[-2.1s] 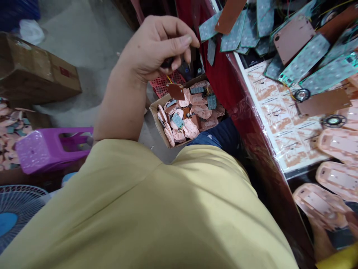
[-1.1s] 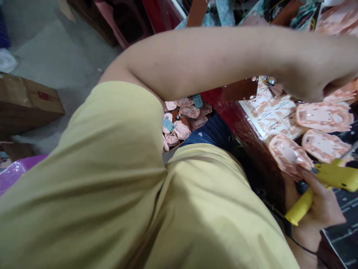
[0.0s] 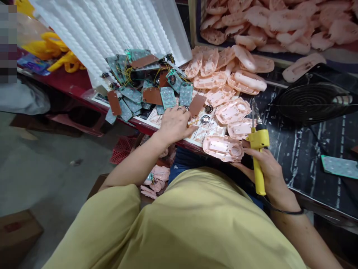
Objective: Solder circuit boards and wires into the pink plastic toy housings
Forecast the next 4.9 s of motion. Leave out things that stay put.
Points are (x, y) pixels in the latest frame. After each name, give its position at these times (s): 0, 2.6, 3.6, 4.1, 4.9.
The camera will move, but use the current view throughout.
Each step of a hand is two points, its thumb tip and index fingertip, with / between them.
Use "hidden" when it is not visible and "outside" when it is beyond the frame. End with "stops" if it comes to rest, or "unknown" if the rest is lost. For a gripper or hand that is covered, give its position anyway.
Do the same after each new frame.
yellow soldering gun: (258, 146) (281, 180) (291, 158) (296, 147) (271, 135)
pink plastic toy housing: (223, 148) (225, 145) (225, 146) (226, 145) (150, 156)
brown and green circuit board with wired speaker: hidden (202, 157) (202, 158) (203, 159) (158, 162)
left hand: (196, 127)/(188, 121) (219, 142)/(214, 142) (218, 138)/(216, 141) (222, 148)/(225, 132) (165, 163)/(163, 155)
right hand: (235, 162)/(241, 150) (269, 187)/(279, 176) unknown

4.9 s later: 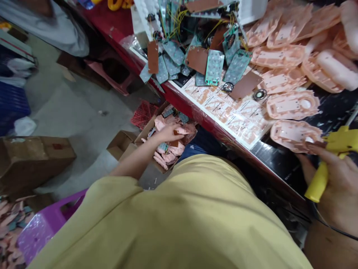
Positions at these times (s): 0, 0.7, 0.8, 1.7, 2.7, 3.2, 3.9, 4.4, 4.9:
yellow soldering gun: (336, 149) (343, 153) (339, 152) (326, 150) outside (333, 203) (337, 203) (339, 205) (357, 203)
pink plastic toy housing: (296, 136) (286, 137) (287, 138) (278, 136) (282, 140) stops
brown and green circuit board with wired speaker: (245, 85) (250, 79) (254, 71) (250, 113) hidden hidden hidden hidden hidden
left hand: (184, 138)/(182, 130) (241, 89)/(243, 85) (248, 70)/(247, 69) (268, 101)/(257, 98) (271, 134)/(265, 134) (270, 137)/(262, 135) (270, 136)/(261, 135) (270, 133)/(262, 134) (271, 132)/(264, 132)
right hand: (295, 152)/(310, 140) (287, 162)/(311, 151) (286, 162)/(310, 150) (279, 159)/(299, 147) outside (314, 206)/(339, 211) (313, 203)/(350, 206) (320, 205)/(341, 211) (334, 202)/outside

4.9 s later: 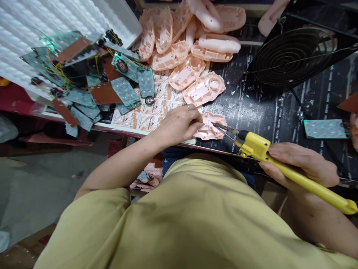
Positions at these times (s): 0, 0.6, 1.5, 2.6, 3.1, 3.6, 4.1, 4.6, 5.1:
yellow soldering gun: (264, 152) (260, 149) (256, 146) (289, 132) (237, 88) (229, 96) (242, 116) (236, 102) (235, 102)
pink plastic toy housing: (209, 126) (210, 126) (210, 126) (208, 126) (150, 155) (147, 160) stops
pink plastic toy housing: (204, 88) (204, 88) (204, 88) (204, 88) (204, 88) (203, 105) (211, 126) (209, 125) (209, 124)
brown and green circuit board with wired speaker: (125, 92) (125, 92) (125, 92) (125, 92) (125, 92) (124, 89) (159, 116) (173, 129) hidden
left hand: (199, 124)/(198, 125) (202, 127)/(198, 127) (201, 123)/(198, 125) (200, 142)/(201, 118) (142, 169)/(146, 154) (144, 108)/(145, 110) (171, 102)/(176, 100) (198, 114)/(202, 117) (206, 120)/(209, 120)

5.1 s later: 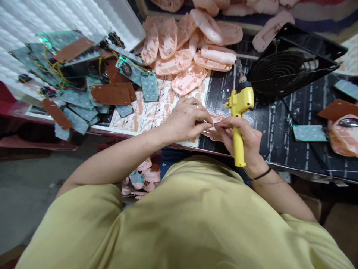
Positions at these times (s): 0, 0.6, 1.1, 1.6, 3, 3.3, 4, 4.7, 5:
yellow soldering gun: (239, 108) (253, 135) (263, 156) (272, 156) hidden hidden (277, 154) (261, 160) (272, 157)
pink plastic toy housing: (214, 128) (220, 129) stops
left hand: (209, 124)/(211, 124) (212, 122)/(210, 122) (212, 122)/(209, 124) (213, 122)/(209, 123) (210, 129)/(207, 130) (212, 130)/(209, 129) (215, 124)/(215, 123) (212, 129)/(211, 131) (212, 128)/(211, 129)

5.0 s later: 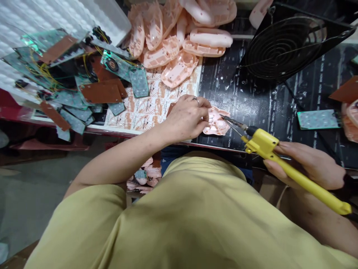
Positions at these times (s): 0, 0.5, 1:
yellow soldering gun: (268, 149) (276, 132) (278, 125)
left hand: (205, 121)/(206, 123) (210, 119)/(203, 121) (208, 125)/(214, 101)
right hand: (263, 158)/(275, 145) (254, 155)/(276, 129) (260, 138)/(279, 122)

